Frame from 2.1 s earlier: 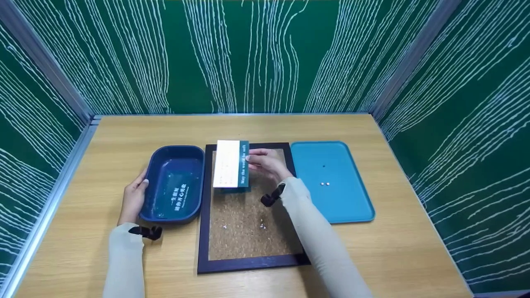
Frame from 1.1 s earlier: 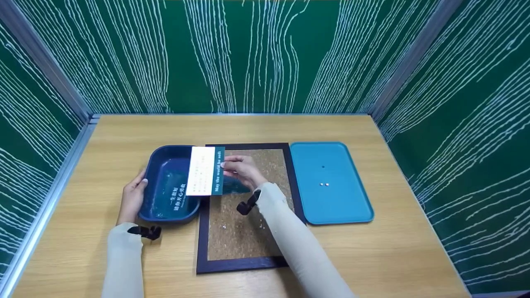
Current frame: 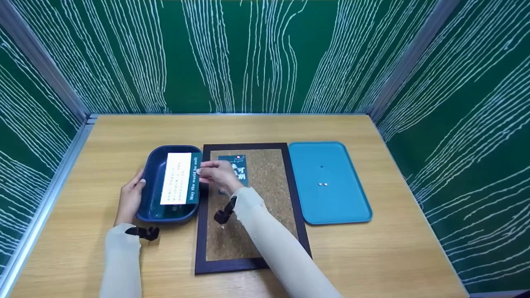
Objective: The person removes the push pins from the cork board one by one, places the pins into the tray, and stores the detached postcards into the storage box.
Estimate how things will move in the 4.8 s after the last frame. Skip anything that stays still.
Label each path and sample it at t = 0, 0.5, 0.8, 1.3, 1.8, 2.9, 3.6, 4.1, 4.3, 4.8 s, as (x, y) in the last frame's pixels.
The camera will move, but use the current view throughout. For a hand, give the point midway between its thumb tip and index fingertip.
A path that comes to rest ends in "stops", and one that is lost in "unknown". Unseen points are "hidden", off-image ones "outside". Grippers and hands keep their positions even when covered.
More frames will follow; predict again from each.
white and green postcard: (181, 178) (179, 181) (178, 181) (177, 183) (175, 183) (175, 184) (177, 195) stops
right hand: (209, 168) (206, 170) (205, 171) (203, 171) (201, 172) stops

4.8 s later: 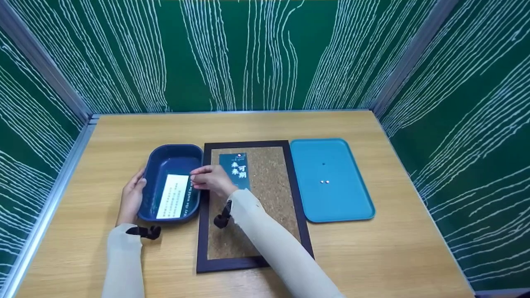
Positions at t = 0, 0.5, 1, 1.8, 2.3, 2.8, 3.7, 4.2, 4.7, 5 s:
left hand: (153, 171) (150, 169) (159, 162) (214, 156) (240, 158) (246, 162) (250, 166) stops
right hand: (202, 175) (210, 173) (221, 169) (241, 164) (250, 160) (253, 157) stops

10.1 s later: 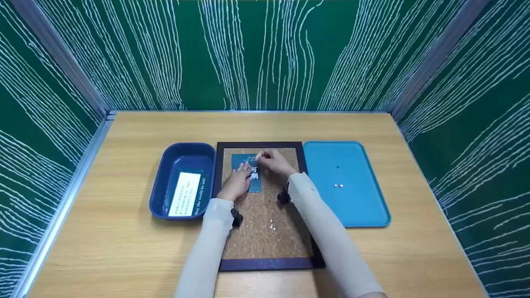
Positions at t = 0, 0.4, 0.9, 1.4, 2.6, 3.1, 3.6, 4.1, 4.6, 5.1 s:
small metal push pin: (257, 158) (263, 157) (272, 156) (286, 155) (314, 156) (326, 157) (333, 159) (338, 160) stops
right hand: (268, 158) (274, 156) (284, 155) (297, 154) (326, 155) (337, 157) (346, 159) (350, 159) stops

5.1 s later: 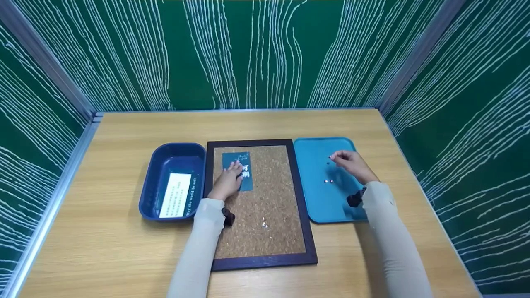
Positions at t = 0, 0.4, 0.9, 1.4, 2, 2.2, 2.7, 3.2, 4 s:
small metal push pin: (330, 156) (329, 156) (325, 172) stops
right hand: (342, 155) (342, 155) (343, 157) (343, 156) (340, 153) (337, 152) (325, 146) (311, 144) (285, 150)

